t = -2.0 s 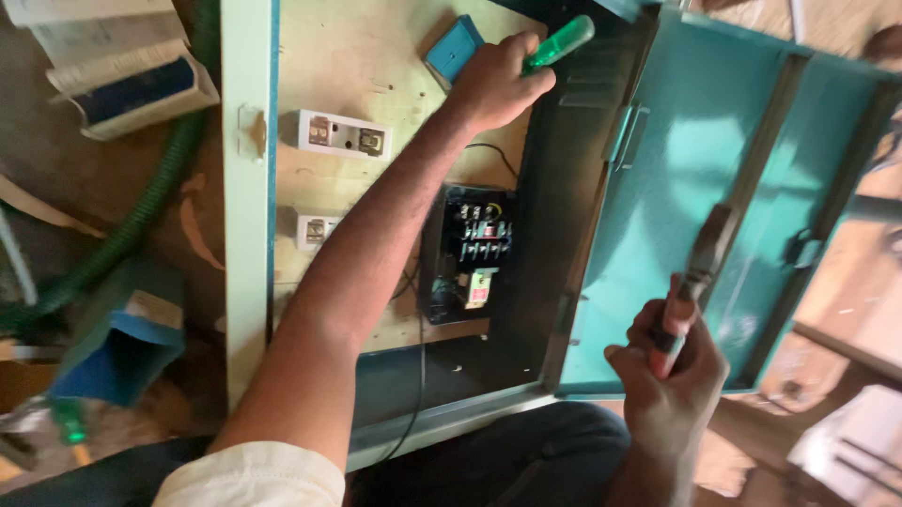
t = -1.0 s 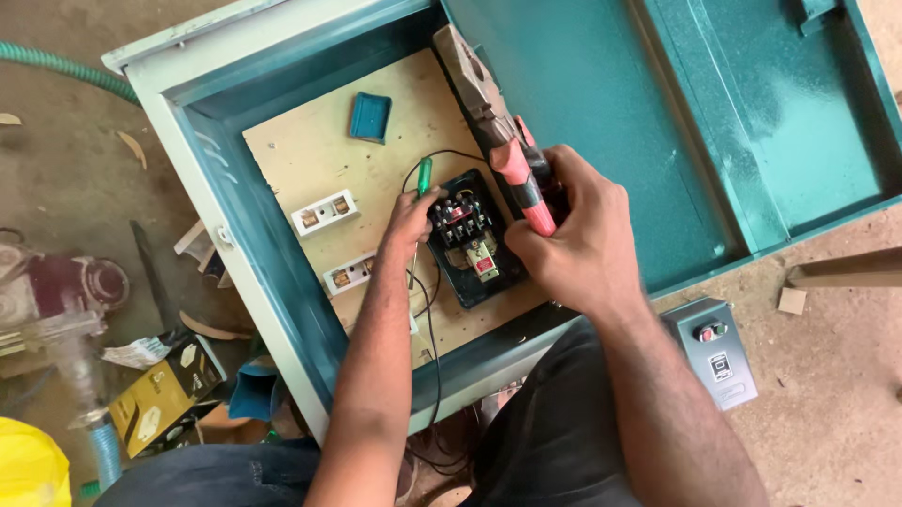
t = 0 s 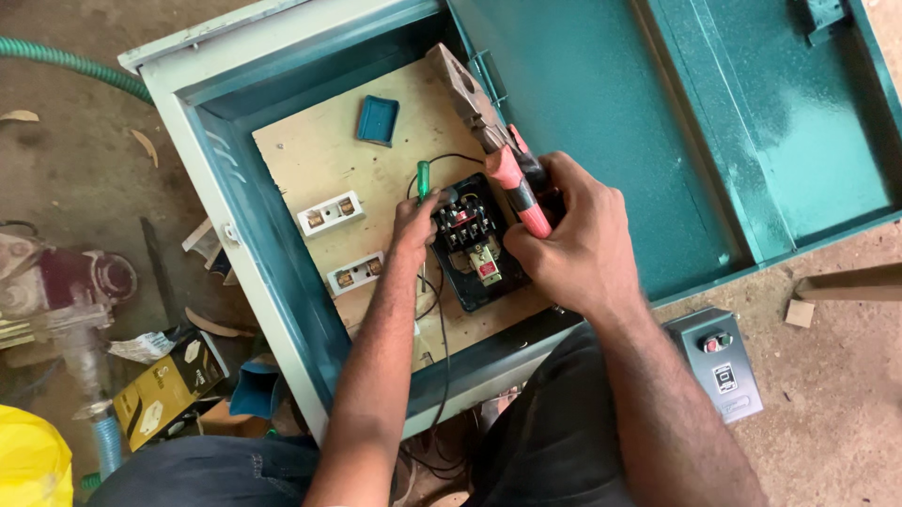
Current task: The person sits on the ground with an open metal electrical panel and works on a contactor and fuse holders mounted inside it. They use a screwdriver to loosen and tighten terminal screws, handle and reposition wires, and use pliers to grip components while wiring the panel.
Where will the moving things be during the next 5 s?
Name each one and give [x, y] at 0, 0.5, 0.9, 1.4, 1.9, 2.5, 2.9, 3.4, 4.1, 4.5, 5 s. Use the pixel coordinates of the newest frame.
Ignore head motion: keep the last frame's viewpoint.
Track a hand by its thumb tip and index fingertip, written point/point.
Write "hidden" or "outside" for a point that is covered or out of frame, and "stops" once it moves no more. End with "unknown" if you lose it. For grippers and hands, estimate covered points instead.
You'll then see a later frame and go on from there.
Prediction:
red-handled pliers: [496, 144] [489, 143] [488, 147] [471, 154] [474, 149] [476, 147] [479, 153] [497, 144] [508, 132] [518, 143] hidden
green-handled screwdriver: [423, 193] [425, 195] [421, 198] [430, 184] [433, 188] [415, 170] [400, 188] outside [172, 62] [109, 232] [175, 482]
left hand: [437, 191]/[446, 198] [441, 193]/[449, 201] [439, 196]/[445, 198] [448, 193]/[433, 175] [441, 190]/[438, 182] [434, 175]/[420, 171] [402, 211]/[401, 196] [282, 15]/[273, 17] [214, 74]/[218, 104] [144, 236]/[140, 248] [194, 491]/[201, 482]
right hand: [523, 232]/[535, 189] [518, 223]/[530, 186] [517, 227]/[526, 187] [505, 235]/[517, 193] [508, 229]/[520, 182] [508, 228]/[520, 185] [511, 231]/[521, 187] [526, 223]/[541, 196] [529, 218]/[542, 182] [539, 225]/[537, 173] unknown

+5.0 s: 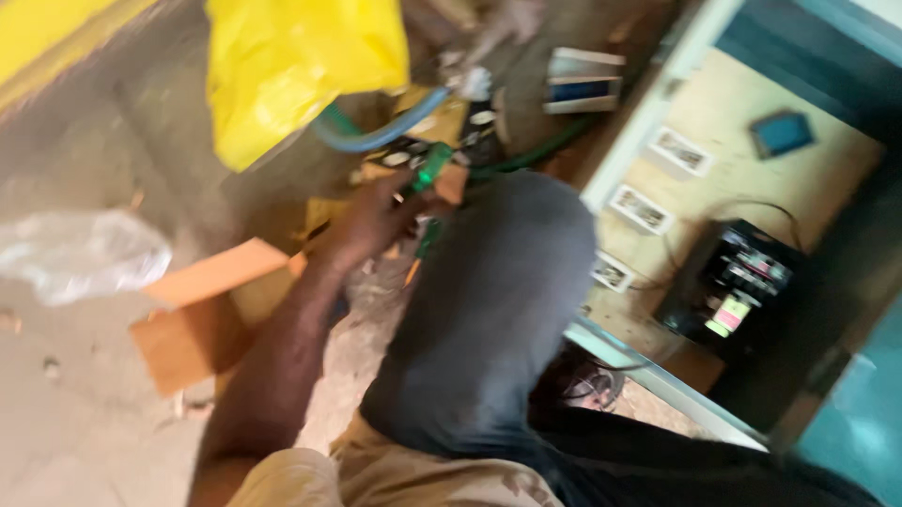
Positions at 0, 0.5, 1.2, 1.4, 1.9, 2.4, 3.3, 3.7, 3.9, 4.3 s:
red-handled pliers: hidden hidden [597, 485] [579, 461] hidden hidden hidden hidden hidden hidden
green screwdriver with orange collar: [420, 253] hidden hidden hidden [341, 74] [521, 126] [899, 235] outside outside outside
left hand: [427, 201]/[425, 200] [435, 287]/[426, 278] [445, 174]/[439, 164] [469, 135]/[462, 126] [338, 46]/[337, 55] [845, 237]/[834, 217] [876, 227]/[873, 209] outside/[891, 241] outside/[878, 219] [871, 150]/[870, 119]

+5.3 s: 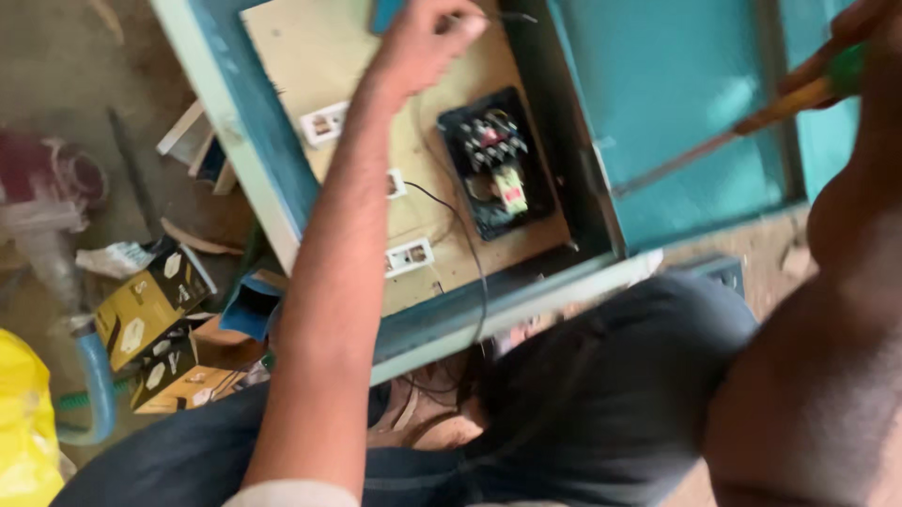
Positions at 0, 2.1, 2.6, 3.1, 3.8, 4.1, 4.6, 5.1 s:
red-handled pliers: hidden [563, 354] [563, 354] [563, 354] [624, 367] [661, 376] [530, 159] [494, 137]
green screwdriver with orange collar: [775, 113] [790, 406] [740, 417] [702, 417] [584, 398] hidden hidden hidden
black wire: [472, 17] hidden hidden [440, 188] [421, 126] [462, 143] [410, 106] [418, 107]
right hand: [886, 77]/[846, 81] [750, 368]/[771, 360] [685, 405]/[690, 387] [697, 419]/[703, 411] [552, 357]/[570, 341] [649, 349]/[639, 346] [519, 206]/[502, 158] [499, 189]/[494, 118]

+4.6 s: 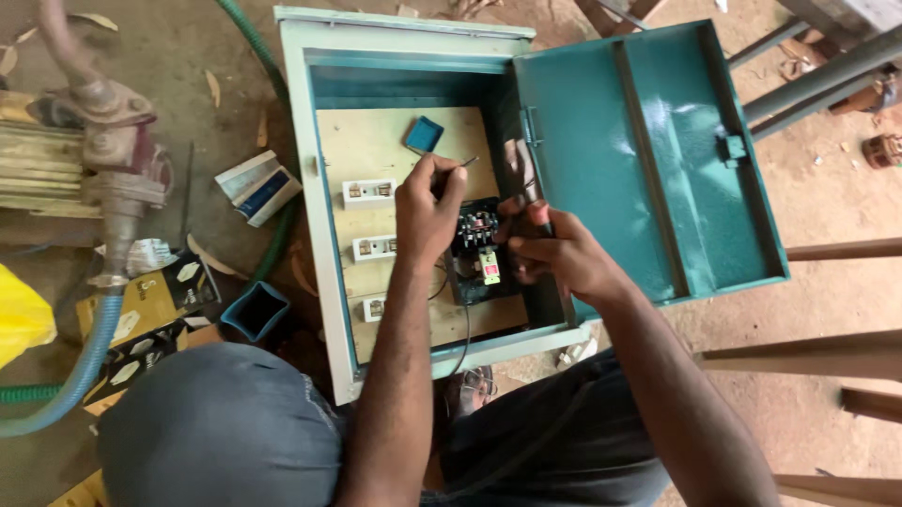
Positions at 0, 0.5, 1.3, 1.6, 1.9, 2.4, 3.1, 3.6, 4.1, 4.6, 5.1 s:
red-handled pliers: [530, 204] [500, 201] [501, 198] [502, 196] [503, 194] [502, 194] [499, 194] stops
black wire: [451, 170] [451, 176] [473, 186] [477, 194] [478, 190] [477, 188] [476, 199] [476, 198] [473, 189] stops
left hand: [460, 168]/[455, 171] [460, 174]/[456, 177] [484, 185]/[478, 190] [484, 184]/[479, 186] [484, 183]/[478, 186] [483, 180]/[480, 183] [472, 183]/[482, 197] [473, 184]/[484, 196] [477, 183]/[480, 190] [481, 182]/[473, 186] [470, 183]/[480, 194]
right hand: [516, 240]/[505, 212] [495, 240]/[496, 197] [498, 235]/[505, 201] [494, 235]/[504, 211] [492, 235]/[503, 207] [493, 226]/[505, 215] [491, 224]/[493, 177] [493, 224]/[498, 174] [489, 228]/[488, 218] [492, 228]/[495, 195] [486, 225]/[485, 188]

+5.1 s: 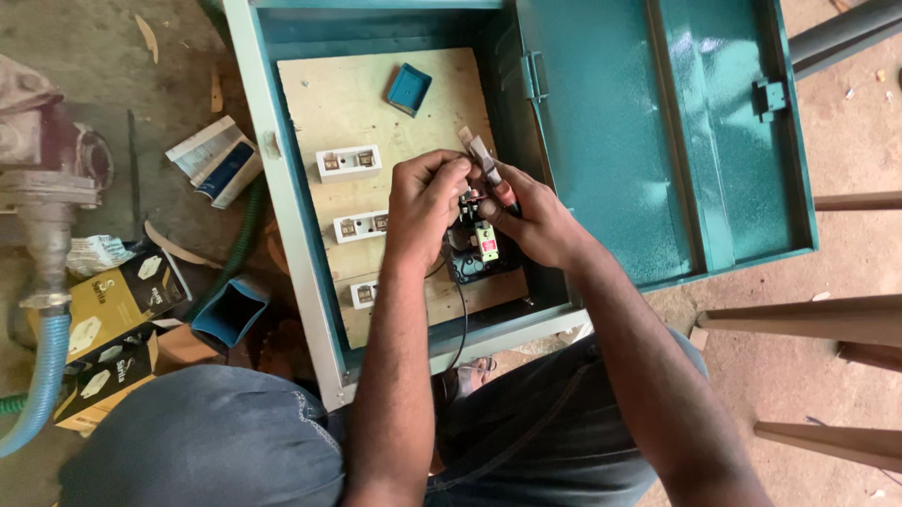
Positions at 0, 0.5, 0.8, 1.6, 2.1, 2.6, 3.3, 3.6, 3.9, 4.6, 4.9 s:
red-handled pliers: [492, 175] [488, 176] [480, 176] [505, 189] [644, 152] [520, 183] [511, 181] [518, 178] [516, 179] [534, 181] [547, 161]
black wire: [464, 166] [464, 173] [457, 168] [479, 189] [474, 168] [493, 167] [488, 173] [491, 170] [489, 174] [509, 174] [500, 159]
left hand: [464, 163]/[475, 175] [454, 168]/[463, 177] [458, 166]/[459, 175] [497, 194]/[474, 192] [505, 167]/[467, 189] [482, 165]/[491, 190] [482, 166]/[484, 192] [492, 172]/[492, 175] [494, 170]/[491, 174] [543, 184]/[500, 192] [428, 140]/[391, 106]
right hand: [483, 209]/[481, 163] [491, 207]/[494, 173] [477, 211]/[492, 196] [512, 221]/[523, 212] [618, 156]/[609, 155] [516, 223]/[513, 169] [512, 214]/[518, 170] [513, 217]/[507, 179] [515, 213]/[521, 159] [532, 215]/[540, 203] [540, 195]/[552, 190]

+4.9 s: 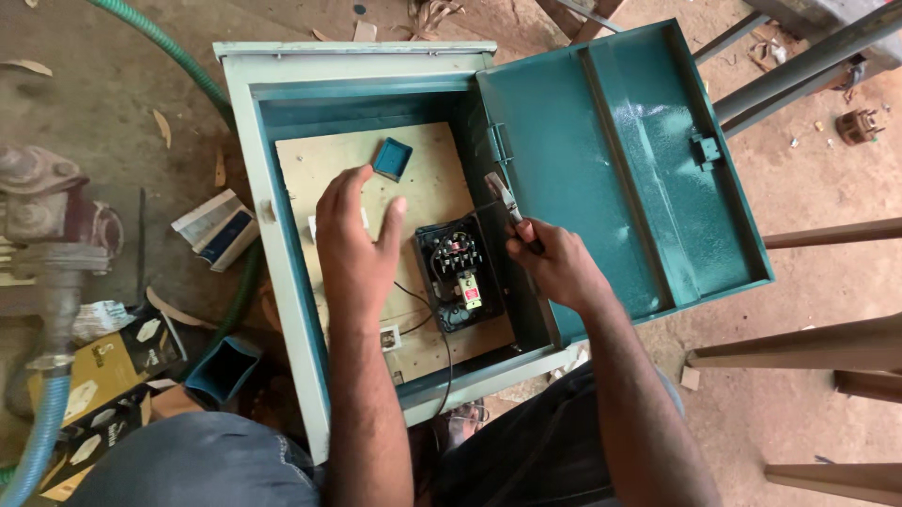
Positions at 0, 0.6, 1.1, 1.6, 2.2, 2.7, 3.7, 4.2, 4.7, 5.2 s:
red-handled pliers: [513, 213] [504, 217] [500, 219] [488, 230] [493, 228] [497, 241] [741, 212] [652, 301] hidden hidden
black wire: [472, 213] [460, 218] [453, 220] [463, 236] [467, 229] [466, 237] [431, 216] [436, 216] [425, 226] [421, 227]
left hand: [402, 199]/[369, 173] [370, 188]/[413, 223] [393, 194]/[409, 225] [486, 237]/[466, 223] [499, 244]/[468, 228] [490, 241]/[462, 247] [434, 215]/[437, 229] [430, 222]/[438, 231] [422, 232]/[422, 227] [414, 234]/[415, 227]
right hand: [509, 242]/[521, 237] [502, 248]/[509, 235] [498, 253]/[506, 239] [489, 260]/[489, 246] [496, 260]/[496, 242] [496, 269]/[491, 254] [756, 185]/[732, 175] [626, 325]/[631, 315] [484, 461]/[499, 458] [606, 281]/[625, 259]

